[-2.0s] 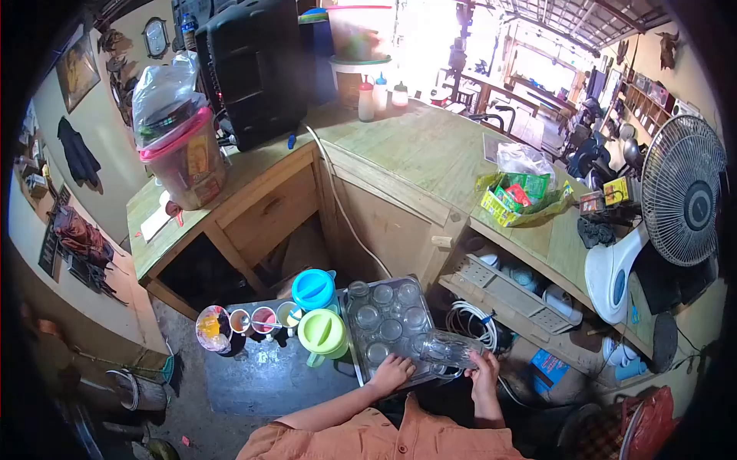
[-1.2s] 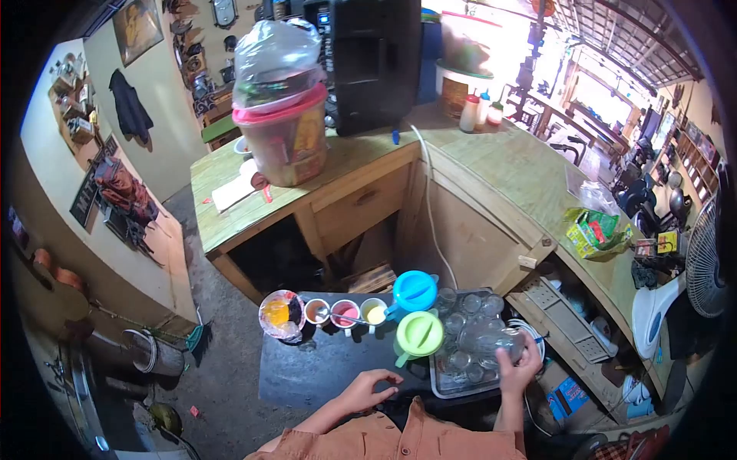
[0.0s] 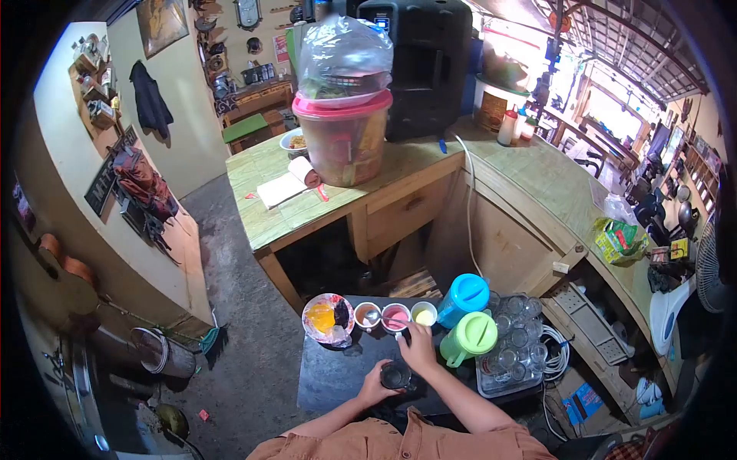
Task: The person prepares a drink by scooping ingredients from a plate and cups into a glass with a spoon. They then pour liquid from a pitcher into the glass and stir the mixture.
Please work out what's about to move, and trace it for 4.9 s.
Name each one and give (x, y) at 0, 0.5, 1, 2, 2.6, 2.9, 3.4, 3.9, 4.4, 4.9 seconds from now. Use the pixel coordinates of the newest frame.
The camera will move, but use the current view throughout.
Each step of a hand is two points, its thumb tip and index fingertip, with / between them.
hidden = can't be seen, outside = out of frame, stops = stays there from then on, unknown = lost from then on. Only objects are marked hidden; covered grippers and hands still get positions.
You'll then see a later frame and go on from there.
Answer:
metal spoon: (391, 320) (390, 320) (399, 325) (427, 352) (424, 352) (406, 357) (396, 364) (393, 366) stops
small plastic bag of dark syrup: (341, 314) (341, 314) (341, 310) (347, 323) (346, 317) (352, 338) (353, 349) (352, 351) (350, 351) (345, 346)
left hand: (404, 390)/(391, 360) (339, 335)/(332, 326) (344, 320)/(335, 321) (345, 326)/(344, 318) (338, 306)/(339, 302) (370, 341)/(358, 333) (373, 350)/(360, 345) (373, 353)/(357, 348) (370, 353)/(355, 349) (366, 347)/(350, 343)
right hand: (399, 337)/(406, 319) (394, 324)/(396, 324) (406, 334)/(404, 335) (425, 368)/(421, 369) (423, 367)/(418, 369) (403, 376)/(404, 370) (395, 386)/(400, 378) (392, 390)/(397, 381) stops

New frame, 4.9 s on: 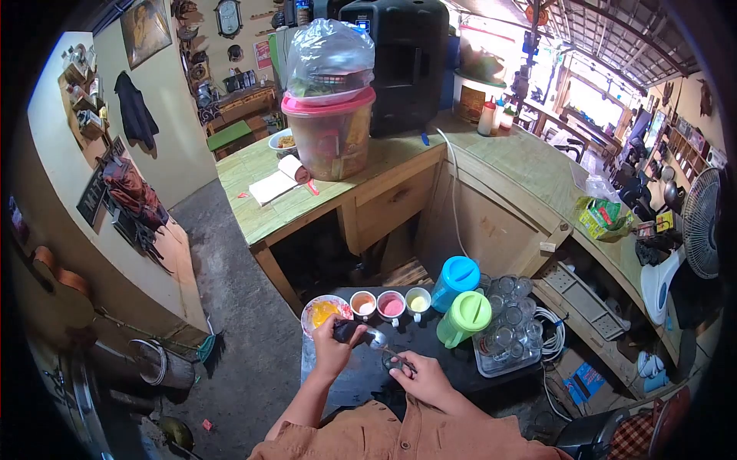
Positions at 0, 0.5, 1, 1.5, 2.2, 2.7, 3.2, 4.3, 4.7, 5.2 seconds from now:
clear glass mug: (393, 361) (393, 361) (393, 361) (393, 361) (393, 361) (393, 361) (399, 356) (395, 340) stops
metal spoon: (391, 352) (390, 353) (392, 350) (391, 348) (402, 350) (437, 349) (439, 352) (444, 335) (436, 340) (440, 332)
small plastic bag of dark syrup: (346, 330) (347, 328) (341, 325) (343, 327) (327, 317) (338, 317) stops
left hand: (367, 326)/(351, 324) (369, 324)/(350, 321) (360, 319)/(343, 318) (364, 323)/(347, 320) (339, 312)/(325, 312) (350, 346)/(348, 331) (406, 375)/(393, 346) (396, 359)/(391, 318) stops
right hand: (391, 371)/(397, 361) (390, 371)/(395, 362) (392, 369)/(396, 359) (393, 369)/(396, 358) (403, 371)/(407, 361) (438, 369)/(437, 356) (459, 350)/(458, 348) (471, 317)/(464, 318) (464, 318)/(454, 327) (459, 311)/(449, 322)

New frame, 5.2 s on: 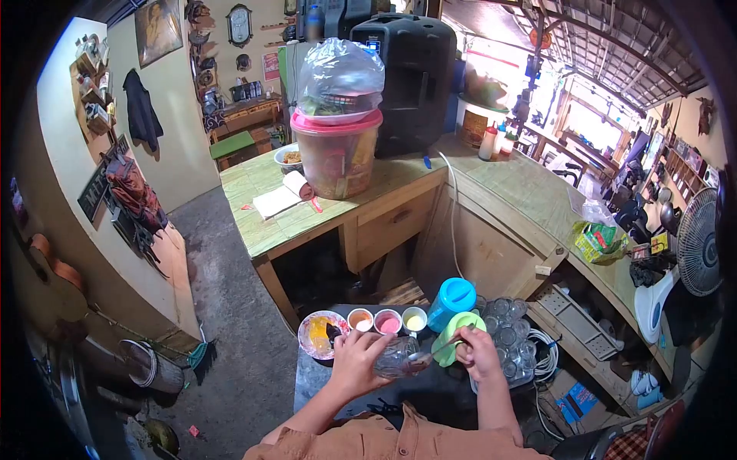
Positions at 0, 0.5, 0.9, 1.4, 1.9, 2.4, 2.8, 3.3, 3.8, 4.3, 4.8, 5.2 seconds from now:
clear glass mug: (396, 356) (396, 349) (391, 351) (394, 361) (398, 365) (408, 377) (407, 392) (432, 389) (528, 362) (558, 351) (567, 346) (566, 337)
metal spoon: (438, 350) (422, 355) (428, 350) (423, 356) (425, 362) (448, 367) (425, 374) (465, 365) (550, 335) (557, 336) (572, 343) (573, 341)
left hand: (393, 377)/(394, 337) (389, 367)/(394, 329) (387, 369)/(388, 330) (392, 378)/(390, 338) (404, 390)/(391, 341) (396, 410)/(410, 355) (373, 417)/(415, 365) (390, 416)/(438, 366) (476, 403)/(497, 350) (514, 389)/(522, 335) (522, 377)/(528, 329) (516, 357)/(532, 316)
right hand: (456, 330)/(446, 340) (437, 346)/(425, 348) (457, 338)/(445, 342) (435, 350)/(429, 357) (429, 363)/(425, 365) (458, 367)/(454, 365) (427, 381)/(415, 375) (470, 364)/(463, 365) (562, 332)/(563, 329) (567, 338)/(561, 332) (590, 335)/(576, 333) (589, 335)/(573, 339)

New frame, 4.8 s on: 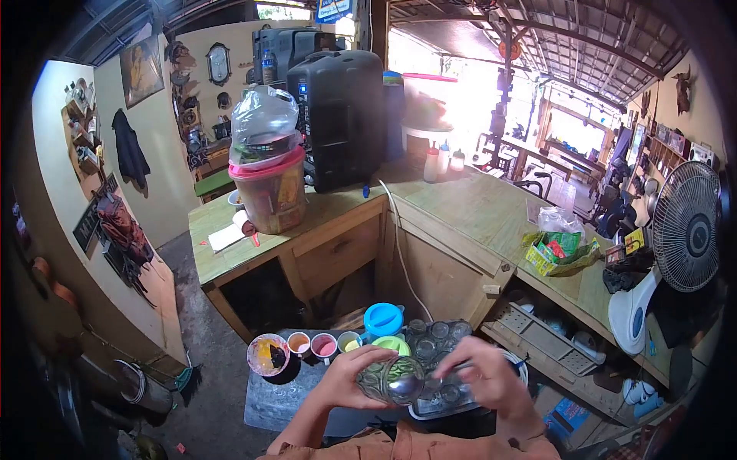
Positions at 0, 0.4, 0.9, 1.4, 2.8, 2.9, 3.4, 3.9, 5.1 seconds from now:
clear glass mug: (391, 379) (401, 370) (392, 368) (369, 368) (351, 356) (354, 357) (349, 354) (361, 365) (406, 378)
metal spoon: (430, 377) (432, 376) (416, 374) (409, 375) (368, 357) (393, 355) (367, 352) (399, 362) (450, 370)
left hand: (392, 404)/(394, 356) (396, 383)/(398, 343) (391, 382)/(391, 345) (370, 388)/(367, 345) (360, 380)/(351, 328) (361, 382)/(353, 329) (359, 380)/(348, 326) (370, 393)/(359, 339) (413, 406)/(402, 351)
right hand: (456, 372)/(442, 367) (453, 372)/(440, 373) (443, 370)/(423, 373) (461, 355)/(432, 366) (381, 357)/(381, 365) (430, 355)/(407, 357) (383, 361)/(378, 361) (418, 374)/(405, 368) (459, 375)/(457, 365)

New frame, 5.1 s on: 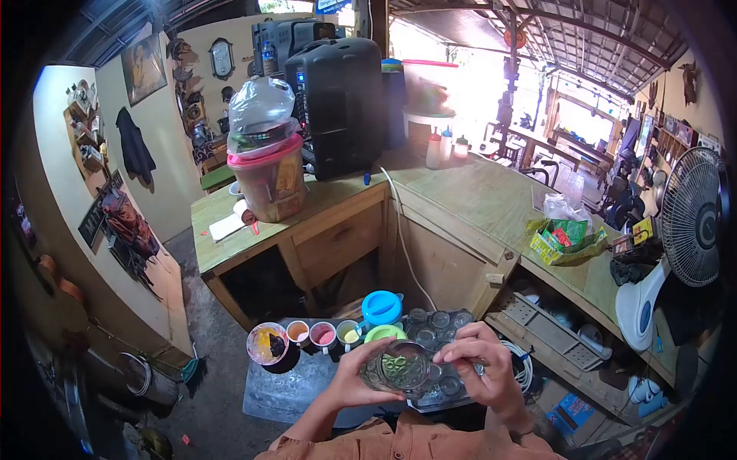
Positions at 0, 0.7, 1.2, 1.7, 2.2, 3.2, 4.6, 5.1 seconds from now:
clear glass mug: (396, 368) (400, 378) (401, 380) (394, 393) (393, 385) (390, 354) (388, 359) (381, 368)
metal spoon: (438, 361) (422, 365) (436, 366) (431, 373) (415, 371) (435, 362) (443, 377) (400, 370)
left hand: (403, 399)/(392, 339) (396, 412)/(406, 349) (378, 410)/(408, 353) (354, 407)/(413, 368) (379, 420)/(400, 358) (396, 372)/(387, 327) (393, 373)/(385, 336) (393, 395)/(378, 339)
right hand: (449, 367)/(445, 356) (442, 378)/(431, 370) (459, 386)/(455, 384) (458, 386)/(454, 387) (432, 383)/(427, 375) (473, 341)/(445, 354) (458, 385)/(450, 383) (416, 372)/(415, 369)

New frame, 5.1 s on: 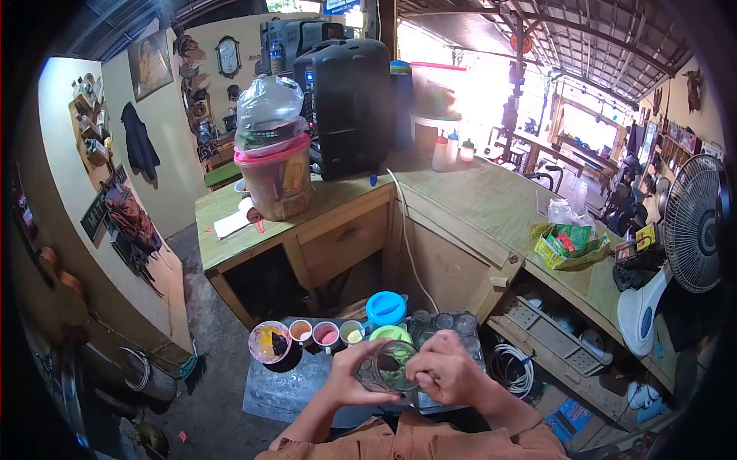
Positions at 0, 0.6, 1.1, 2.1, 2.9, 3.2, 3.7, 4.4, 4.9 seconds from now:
clear glass mug: (388, 368) (371, 390) (370, 392) (369, 393) (385, 388) (390, 390) (386, 378) (385, 364) (379, 356)
metal spoon: (408, 370) (401, 372) (404, 349) (399, 360) (419, 374) (423, 382) (432, 386) (416, 393) (433, 383)
left hand: (399, 396)/(385, 339) (329, 389)/(404, 377) (332, 357)/(405, 396) (344, 360)/(394, 411) (357, 423)/(399, 364) (384, 426)/(406, 361) (389, 393)/(386, 347) (396, 372)/(390, 347) (393, 365)/(383, 338)
right hand: (424, 372)/(422, 369) (410, 380)/(405, 375) (421, 343)/(410, 344) (406, 355)/(395, 352) (440, 372)/(431, 368) (441, 381)/(436, 375) (462, 390)/(447, 378) (424, 402)/(411, 394) (458, 388)/(443, 378)

